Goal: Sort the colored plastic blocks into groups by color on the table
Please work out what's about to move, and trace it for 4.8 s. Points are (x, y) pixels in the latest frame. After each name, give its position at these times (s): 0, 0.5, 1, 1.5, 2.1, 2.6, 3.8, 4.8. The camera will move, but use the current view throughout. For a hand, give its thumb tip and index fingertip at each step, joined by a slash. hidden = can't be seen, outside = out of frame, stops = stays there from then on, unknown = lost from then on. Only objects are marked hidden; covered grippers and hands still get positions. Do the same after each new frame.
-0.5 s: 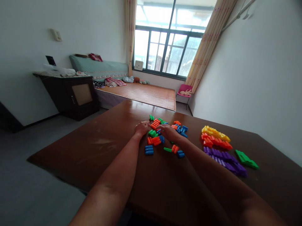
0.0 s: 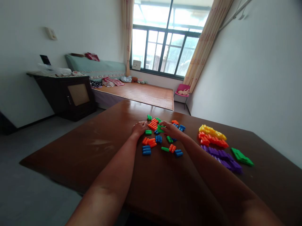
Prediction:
green plastic block: (160, 129) (262, 147) (258, 165) (260, 163) (246, 154) (242, 152) hidden hidden
green plastic block: (159, 120) (159, 120) (159, 120) (159, 120) (159, 120) (159, 120) (159, 120) (176, 122)
right hand: (161, 129)/(159, 127) (265, 144)/(267, 146) (256, 158)/(259, 161) (259, 159)/(265, 164) (252, 157)/(250, 154) (259, 161)/(252, 152) (157, 127)/(155, 120) unknown

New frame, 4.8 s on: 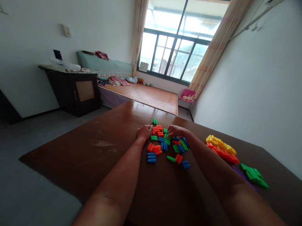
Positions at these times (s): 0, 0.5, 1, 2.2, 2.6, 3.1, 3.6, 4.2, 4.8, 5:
green plastic block: (184, 129) (198, 133) (272, 177) hidden hidden hidden hidden hidden hidden hidden
green plastic block: (155, 122) (155, 122) (155, 122) (155, 122) (155, 122) (162, 119) (281, 173) (270, 185) hidden hidden

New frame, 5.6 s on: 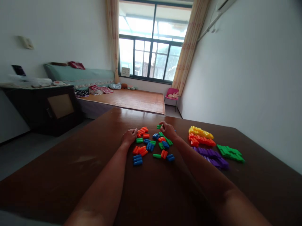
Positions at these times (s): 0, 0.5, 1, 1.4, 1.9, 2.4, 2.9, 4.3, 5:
green plastic block: (159, 127) (240, 146) (234, 151) hidden hidden hidden hidden hidden hidden
green plastic block: (169, 141) (169, 141) (169, 141) (169, 141) (169, 141) (173, 137) (172, 137) (174, 136) (235, 151)
right hand: (161, 127)/(159, 125) (243, 148)/(245, 149) (235, 153)/(235, 156) (193, 140)/(191, 138) (168, 144)/(167, 137) (175, 134)/(174, 135) (171, 138)/(172, 137) (175, 139)/(175, 136) (237, 152)/(239, 153)

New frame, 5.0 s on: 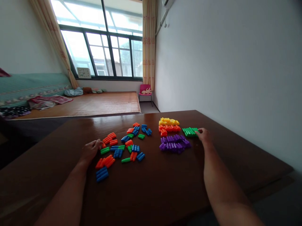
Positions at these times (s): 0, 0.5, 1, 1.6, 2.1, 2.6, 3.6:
green plastic block: (142, 136) (142, 136) (141, 139) (184, 126) hidden hidden hidden
green plastic block: (131, 136) (131, 136) (131, 136) (131, 136) (131, 136) (152, 133) (185, 129)
right hand: (196, 131)/(198, 131) (157, 135)/(155, 134) (141, 142)/(141, 139) (180, 123)/(181, 120) (168, 123)/(167, 121) (130, 139)/(129, 136) (186, 128)/(189, 128)

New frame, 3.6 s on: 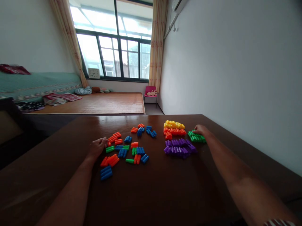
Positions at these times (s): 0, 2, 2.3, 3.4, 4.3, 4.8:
green plastic block: (110, 149) (152, 142) (176, 125) hidden hidden hidden
green plastic block: (134, 151) (134, 151) (134, 151) (134, 151) (150, 144) (153, 140)
right hand: (193, 132)/(196, 133) (151, 145)/(149, 143) (175, 128)/(173, 124) (158, 139)/(156, 139) (151, 141)/(155, 143) (155, 143)/(153, 140)

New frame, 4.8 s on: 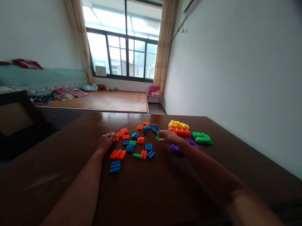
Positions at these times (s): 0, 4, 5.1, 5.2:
right hand: (160, 141)/(158, 138) (140, 152)/(137, 151) (172, 132)/(170, 131) (166, 133)/(165, 133)

